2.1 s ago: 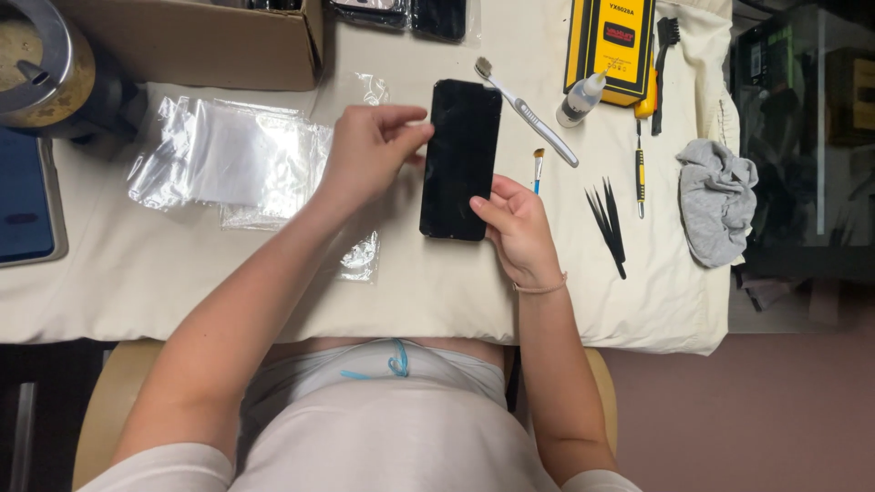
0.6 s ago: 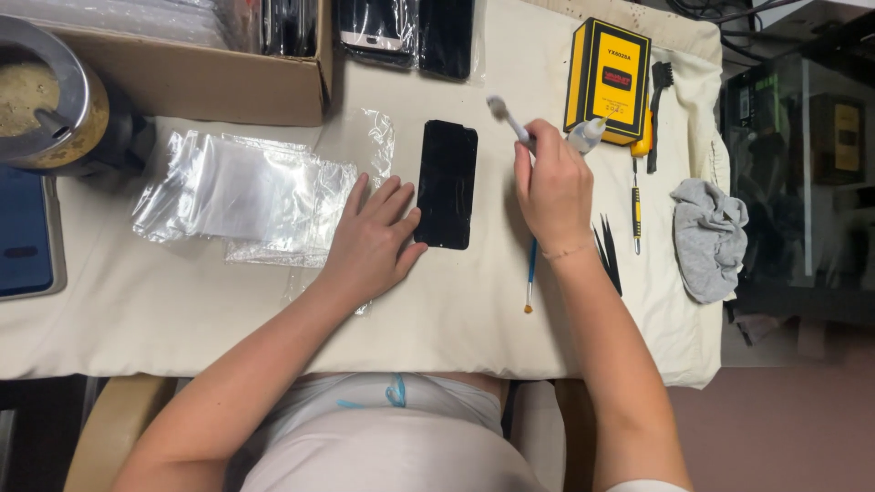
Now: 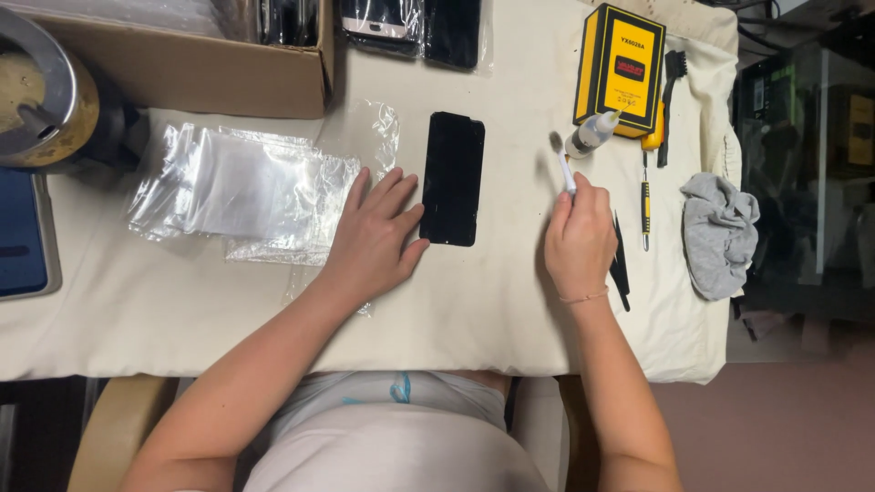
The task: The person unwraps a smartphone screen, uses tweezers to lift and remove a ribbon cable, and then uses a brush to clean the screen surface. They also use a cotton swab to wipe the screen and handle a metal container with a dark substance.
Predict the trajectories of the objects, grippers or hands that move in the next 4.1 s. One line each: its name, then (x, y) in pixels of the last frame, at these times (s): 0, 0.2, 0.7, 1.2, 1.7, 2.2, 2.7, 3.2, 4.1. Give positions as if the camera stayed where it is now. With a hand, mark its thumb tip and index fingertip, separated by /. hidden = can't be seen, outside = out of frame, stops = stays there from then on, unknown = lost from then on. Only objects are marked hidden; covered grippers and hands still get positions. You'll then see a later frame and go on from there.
white toothbrush: (571, 187) (500, 157) (496, 237) (501, 150) (522, 196) (509, 243) (501, 158) (516, 206) (527, 187)
left hand: (428, 240)/(424, 209) (427, 241)/(423, 210) (426, 242)/(414, 209) (425, 241)/(406, 181) (436, 237)/(438, 208) (428, 237)/(426, 234) (421, 242)/(413, 218) (417, 273)/(421, 229) (194, 231)/(7, 250)
right hand: (570, 197)/(576, 180) (512, 175)/(504, 143) (492, 241)/(471, 225) (500, 155)/(482, 138) (514, 198)/(499, 184) (505, 245)/(488, 231) (497, 161)/(483, 141) (508, 207)/(492, 193) (523, 188)/(509, 171)

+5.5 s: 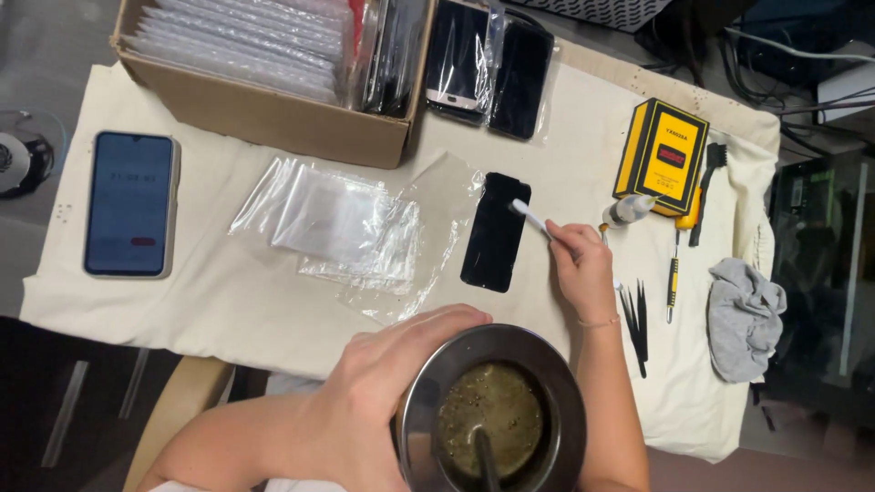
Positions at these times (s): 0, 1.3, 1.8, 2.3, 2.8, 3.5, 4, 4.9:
white toothbrush: (559, 243) (560, 224) (555, 237) (540, 278) (524, 224) (550, 261) (549, 292) (534, 244)
metal mate cup with straw: (489, 413) (463, 403) (296, 254) (280, 242) (278, 243) (289, 243) (291, 240) (281, 241)
left hand: outside/(483, 321) outside/(428, 309) (344, 315)/(253, 214) (324, 288)/(232, 209) (324, 287)/(230, 208) (337, 285)/(250, 204) (340, 282)/(256, 202) (332, 285)/(243, 203)
right hand: (555, 242)/(546, 223) (558, 224)/(548, 207) (556, 238)/(549, 218) (530, 279)/(515, 266) (520, 224)/(504, 205) (545, 263)/(531, 247) (544, 293)/(528, 278) (527, 247)/(512, 232)

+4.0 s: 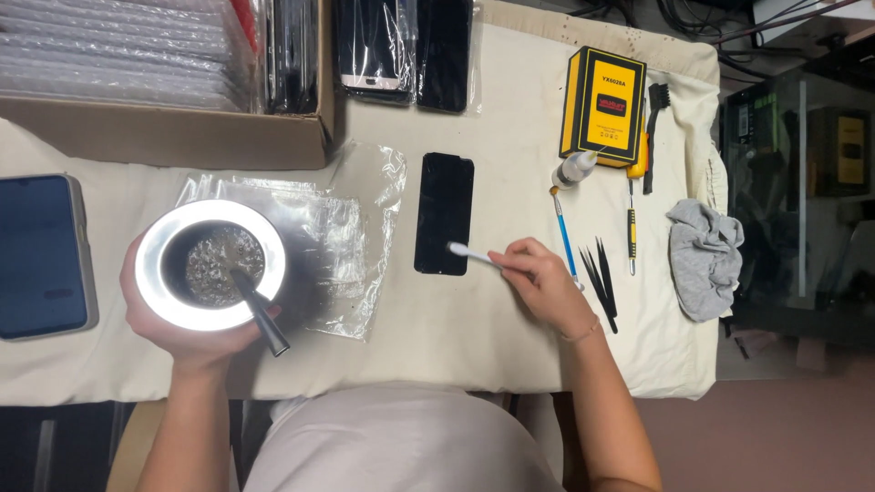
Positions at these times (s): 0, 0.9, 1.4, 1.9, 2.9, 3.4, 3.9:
white toothbrush: (510, 267) (486, 221) (489, 263) (493, 213) (473, 225) (477, 257) (493, 194)
metal mate cup with straw: (213, 267) (201, 270) (203, 264) (199, 264) (183, 267) (107, 246) (10, 201)
left hand: (276, 302)/(160, 235) (266, 307)/(142, 239) (265, 304)/(146, 233) (263, 304)/(140, 232) (249, 301)/(117, 240) (193, 268)/(23, 235) (22, 209)/outside
right hand: (505, 269)/(487, 256) (479, 226)/(462, 212) (482, 267)/(464, 254) (487, 217)/(485, 196) (472, 231)/(459, 213) (477, 261)/(461, 247) (488, 196)/(481, 175)

